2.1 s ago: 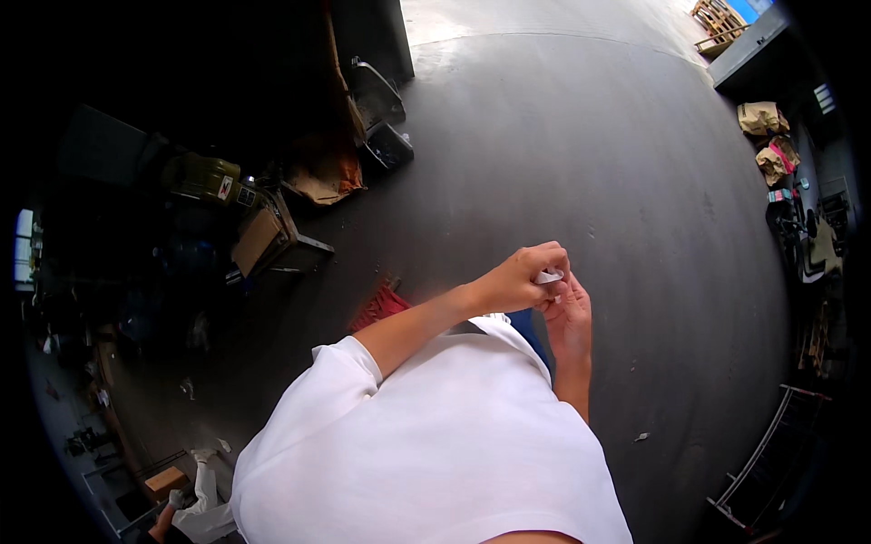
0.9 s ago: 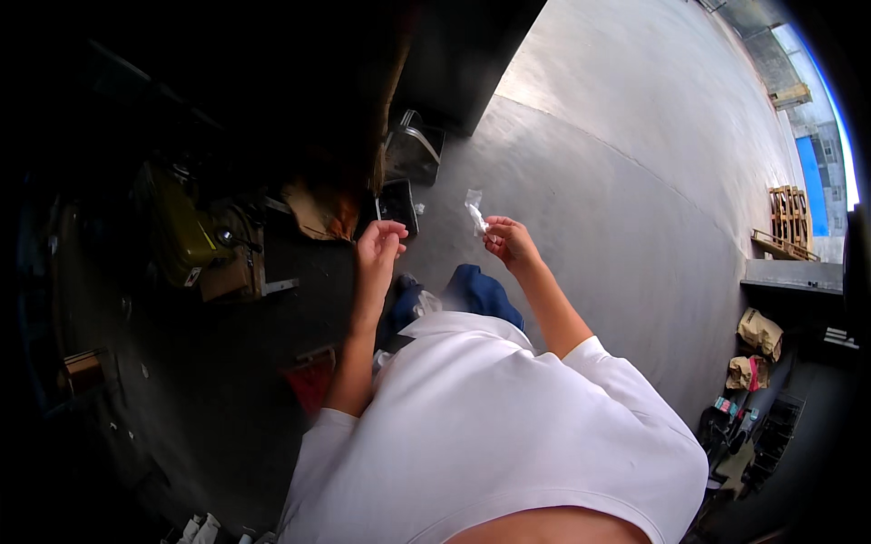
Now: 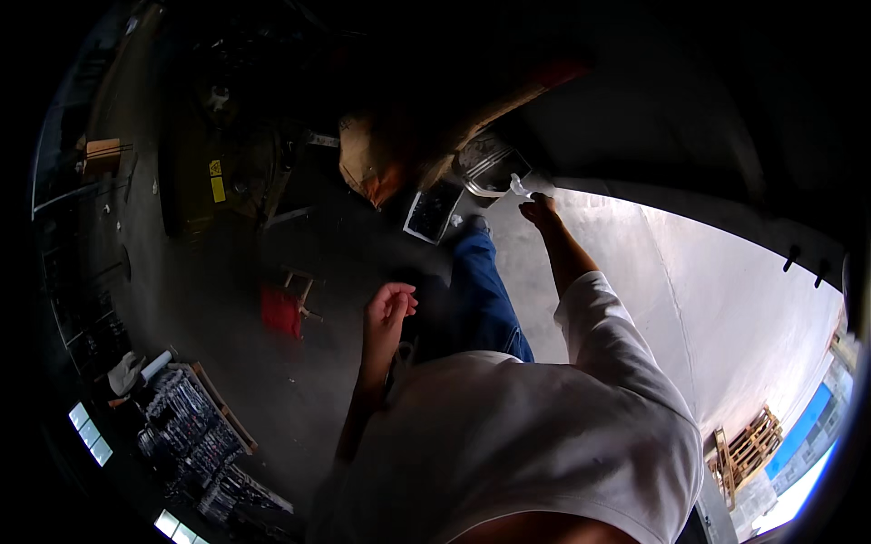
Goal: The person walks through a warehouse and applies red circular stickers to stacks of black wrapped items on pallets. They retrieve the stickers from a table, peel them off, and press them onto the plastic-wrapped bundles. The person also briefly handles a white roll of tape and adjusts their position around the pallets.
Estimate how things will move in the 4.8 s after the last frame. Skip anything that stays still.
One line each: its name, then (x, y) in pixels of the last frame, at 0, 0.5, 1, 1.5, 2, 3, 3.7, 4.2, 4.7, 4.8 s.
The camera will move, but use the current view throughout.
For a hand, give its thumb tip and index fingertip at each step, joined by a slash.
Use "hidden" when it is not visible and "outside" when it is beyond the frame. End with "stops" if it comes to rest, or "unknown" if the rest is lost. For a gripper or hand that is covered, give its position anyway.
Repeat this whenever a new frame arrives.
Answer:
left hand: (406, 292)/(414, 290) (353, 353)/(355, 349) outside outside (197, 527)/(203, 543) (179, 439)/(178, 437) (193, 448)/(192, 446) (170, 461)/(165, 453) (178, 449)/(179, 447) (178, 448)/(178, 446)
right hand: (528, 193)/(528, 193) (422, 252)/(421, 254) outside outside (141, 500)/(137, 496) (160, 385)/(161, 384) (163, 422)/(167, 421) (151, 439)/(159, 446) (170, 441)/(169, 439) (173, 440)/(171, 438)

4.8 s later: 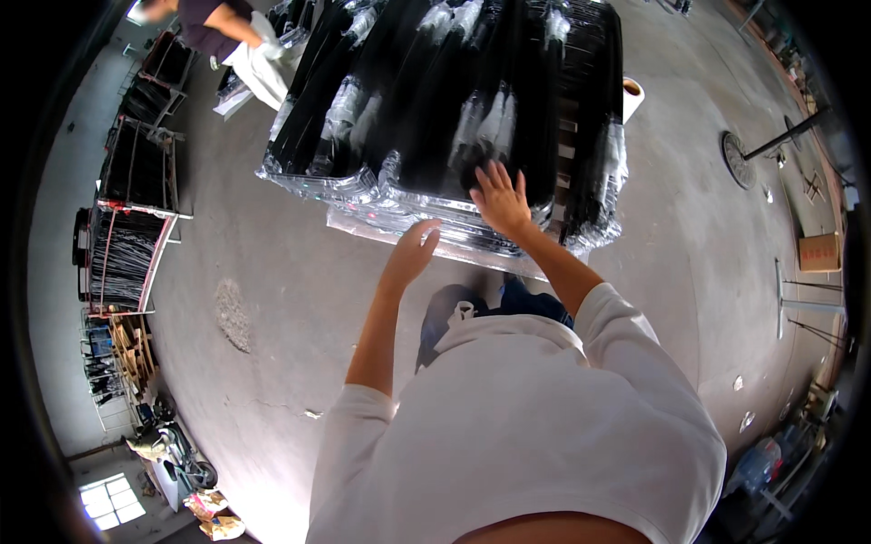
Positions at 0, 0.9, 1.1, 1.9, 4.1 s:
left hand: (437, 233)/(439, 221) (448, 183)/(445, 187) (448, 184)/(445, 187) (447, 181)/(449, 184) (441, 180)/(438, 183)
right hand: (473, 192)/(481, 172) (497, 193)/(502, 196) (463, 147)/(459, 145) (297, 313)/(266, 288) (480, 192)/(484, 199)

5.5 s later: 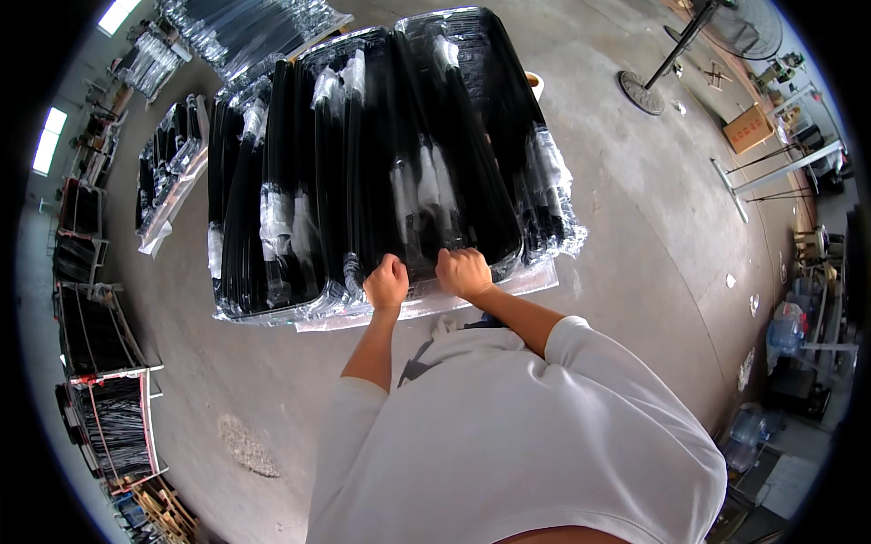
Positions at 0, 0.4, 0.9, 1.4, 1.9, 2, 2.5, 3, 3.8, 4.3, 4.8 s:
right hand: (442, 262)/(449, 265) (442, 262)/(449, 265) (440, 265)/(446, 264) (441, 264)/(446, 265) (442, 262)/(448, 263) (444, 261)/(449, 263) (444, 261)/(450, 264) (442, 259)/(449, 261) (445, 260)/(451, 263) (444, 261)/(453, 265) (427, 271)/(431, 278)

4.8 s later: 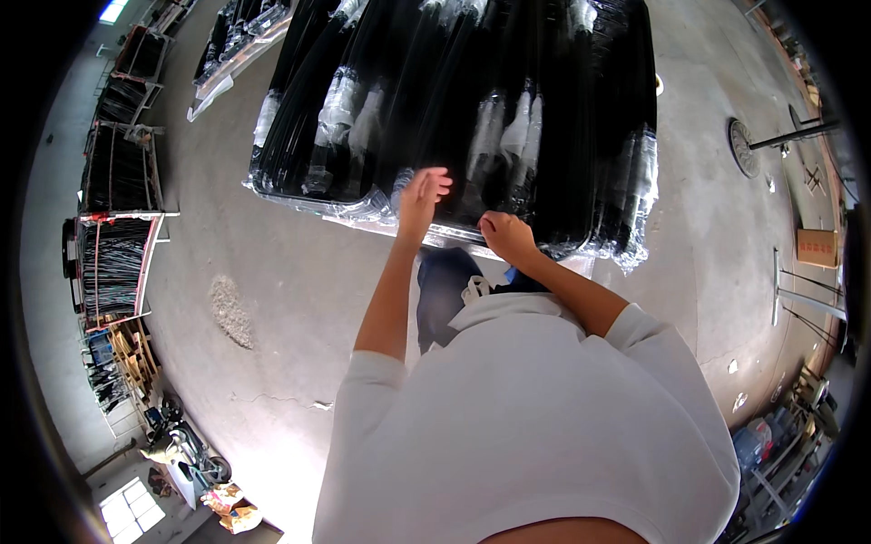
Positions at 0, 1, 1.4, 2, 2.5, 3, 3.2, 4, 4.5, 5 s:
left hand: (436, 177)/(442, 172) (354, 154)/(355, 126) (383, 187)/(379, 187) (377, 205)/(372, 184) (355, 177)/(359, 173) (341, 167)/(345, 167) (335, 165)/(336, 162) (340, 169)/(342, 161) (333, 167)/(335, 159) (316, 162)/(323, 159)
right hand: (483, 219)/(483, 227) (368, 199)/(376, 203) (391, 196)/(395, 195) (400, 172)/(407, 171) (385, 189)/(393, 190) (375, 183)/(380, 185) (374, 180)/(380, 184) (377, 188)/(385, 192) (370, 179)/(376, 183) (372, 176)/(378, 179)

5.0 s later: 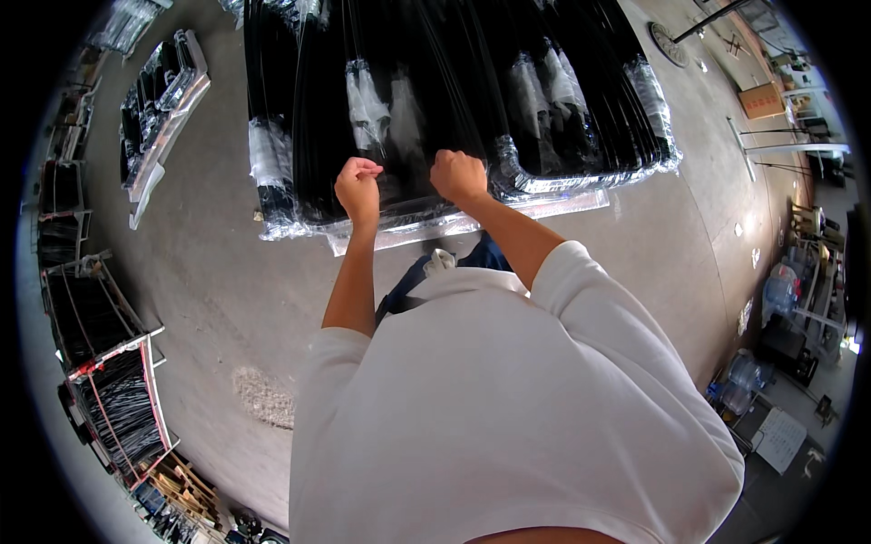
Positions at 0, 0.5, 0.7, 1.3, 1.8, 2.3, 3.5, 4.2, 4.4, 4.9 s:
left hand: (363, 171)/(372, 165) (351, 171)/(360, 162) (361, 181)/(372, 174) (366, 186)/(371, 183) (371, 181)/(372, 176) (382, 185)/(383, 178) (365, 174)/(367, 174) stops

